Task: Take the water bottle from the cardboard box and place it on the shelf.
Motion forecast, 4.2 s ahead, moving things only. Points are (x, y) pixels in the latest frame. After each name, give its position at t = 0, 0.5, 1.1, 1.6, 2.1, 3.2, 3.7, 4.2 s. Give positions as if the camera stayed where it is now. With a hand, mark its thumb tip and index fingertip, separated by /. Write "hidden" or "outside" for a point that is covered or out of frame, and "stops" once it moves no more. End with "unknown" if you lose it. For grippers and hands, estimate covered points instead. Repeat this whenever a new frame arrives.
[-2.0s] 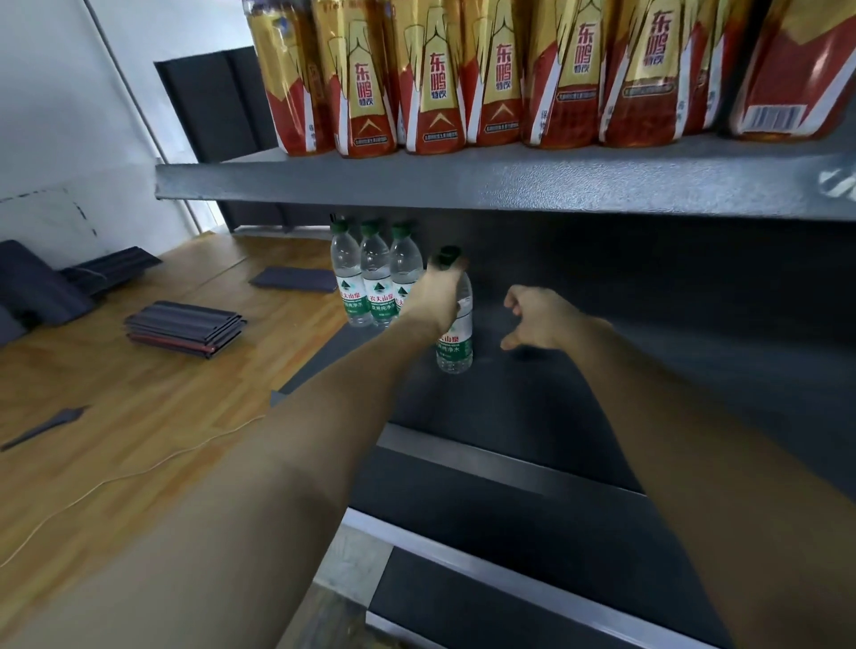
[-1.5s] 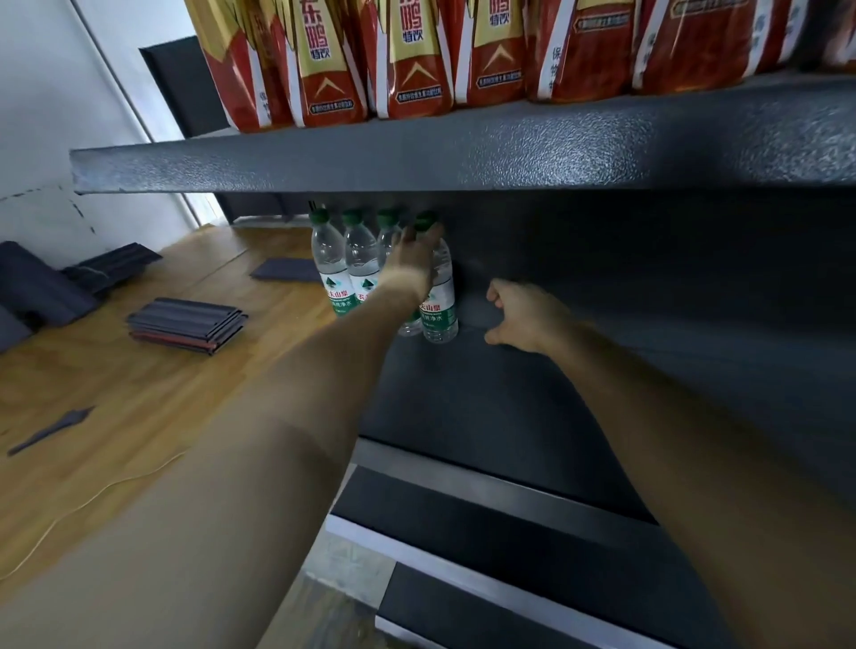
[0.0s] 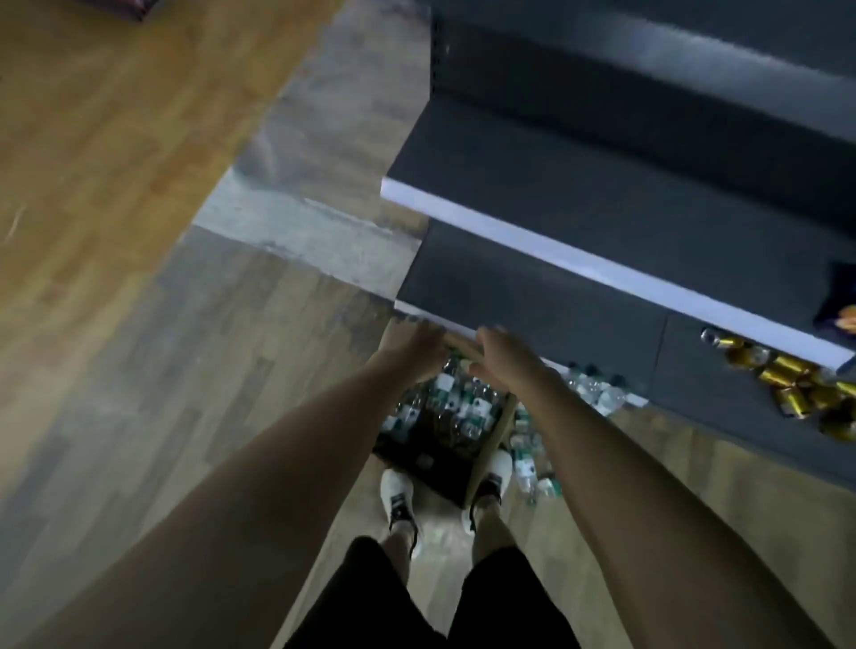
clear water bottle with green cap: hidden (426, 459) (426, 459) (420, 462) (445, 409) (656, 26) outside outside
left hand: (442, 350)/(440, 337) (420, 433)/(416, 429) (407, 450)/(409, 441) (399, 443)/(399, 434) (411, 398)/(414, 394) outside outside outside
right hand: (466, 366)/(480, 344) (450, 456)/(459, 444) (427, 473)/(433, 458) (427, 475)/(429, 454) (437, 426)/(455, 395) (593, 66)/outside outside outside

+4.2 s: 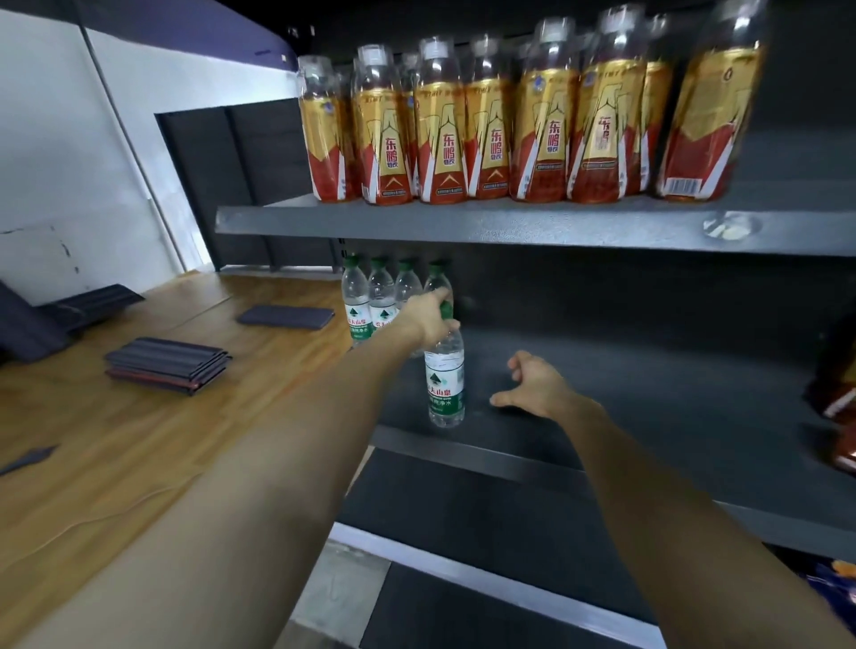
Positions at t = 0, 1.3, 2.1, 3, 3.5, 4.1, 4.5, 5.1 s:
clear water bottle with green cap: (444, 368) (465, 323) (467, 305) stops
left hand: (457, 322)/(446, 299) (464, 303)/(458, 271) (462, 314)/(460, 295) (396, 615)/(393, 605) outside outside outside outside
right hand: (491, 401)/(509, 372) (492, 367)/(503, 338) (502, 376)/(516, 346) outside/(433, 648) outside outside outside outside

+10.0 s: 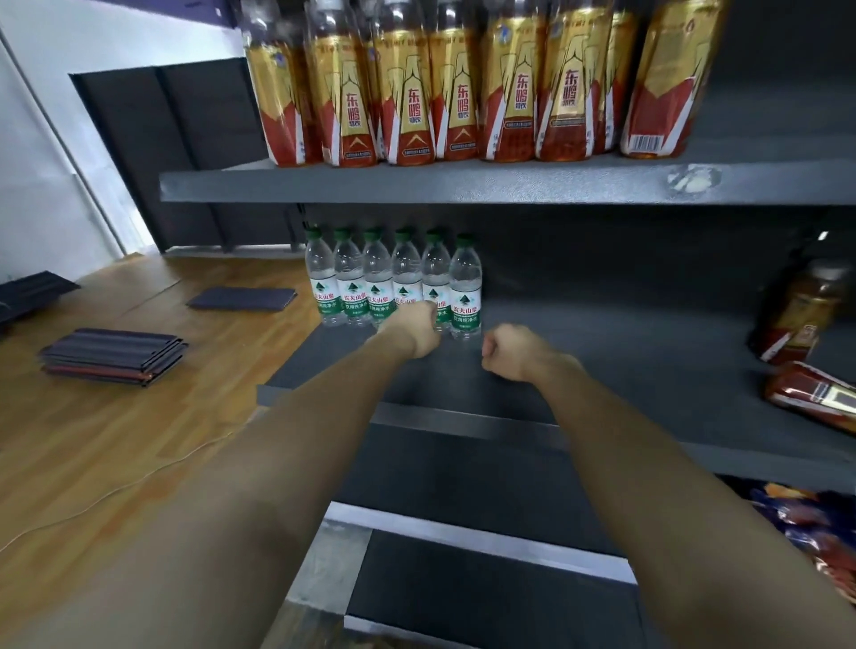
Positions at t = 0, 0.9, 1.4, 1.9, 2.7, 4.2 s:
clear water bottle with green cap: outside outside outside outside outside (341, 590)
left hand: (428, 333)/(429, 330) (356, 607)/(360, 597) outside outside outside (323, 546)/(327, 541)
right hand: (489, 360)/(485, 360) (412, 628)/(409, 631) outside outside outside (353, 562)/(377, 549)

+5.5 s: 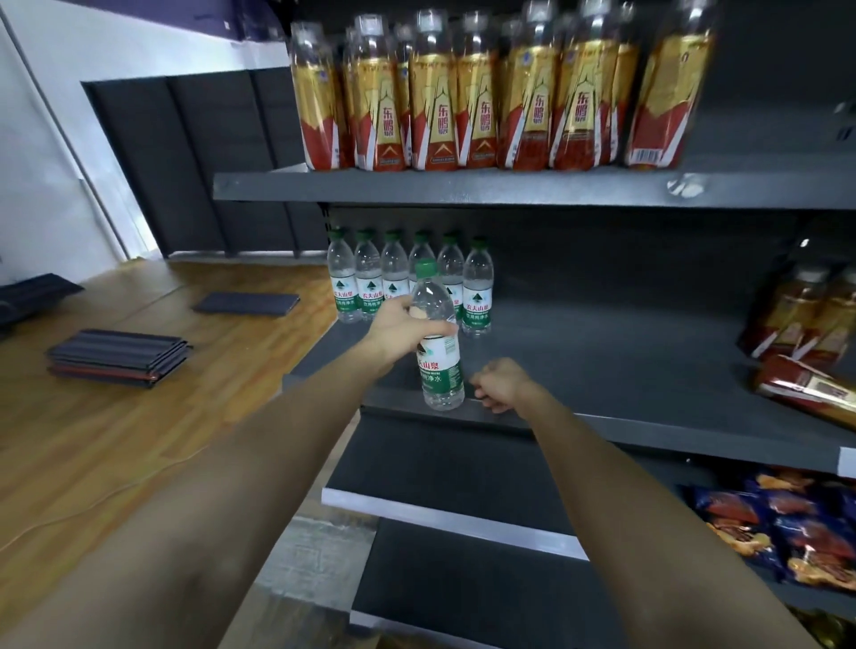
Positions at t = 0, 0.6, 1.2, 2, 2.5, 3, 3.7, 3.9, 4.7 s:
clear water bottle with green cap: (436, 340) (410, 324) (336, 296) (338, 285) stops
left hand: (456, 335)/(440, 316) (430, 311)/(393, 295) (348, 293)/(324, 276) (358, 290)/(333, 285) (327, 347)/(323, 349) (356, 507)/(350, 503) outside outside outside
right hand: (473, 378)/(476, 384) (459, 342)/(459, 345) (372, 331)/(375, 330) (367, 342)/(372, 337) (373, 366)/(378, 362) (387, 524)/(396, 517) outside outside outside

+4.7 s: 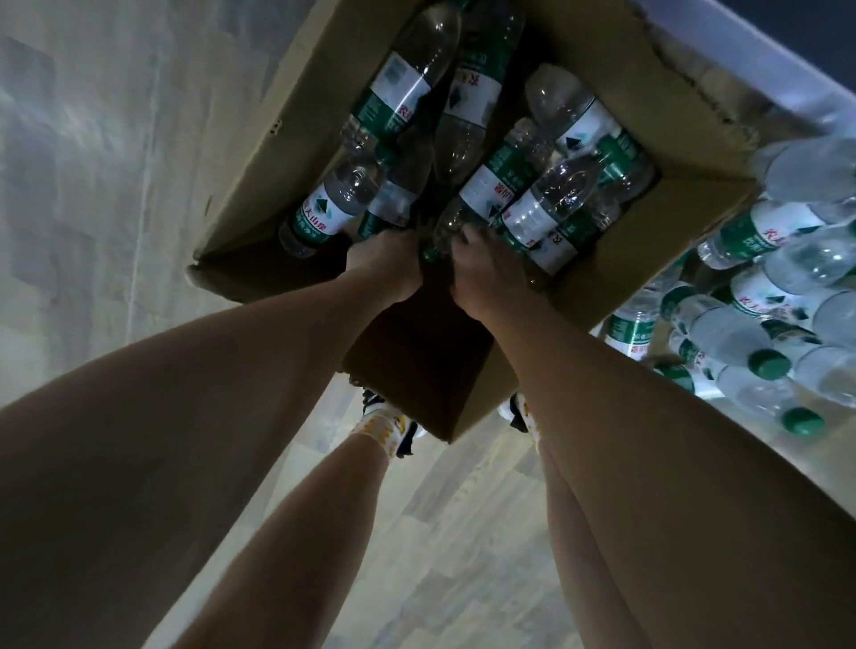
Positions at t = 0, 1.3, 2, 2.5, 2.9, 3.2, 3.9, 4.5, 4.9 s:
clear water bottle with green cap: (487, 191) (404, 240) hidden hidden hidden hidden hidden hidden hidden
left hand: (406, 261)/(412, 243) (297, 274)/(314, 253) unknown
right hand: (458, 271)/(454, 241) (378, 290)/(373, 234) unknown

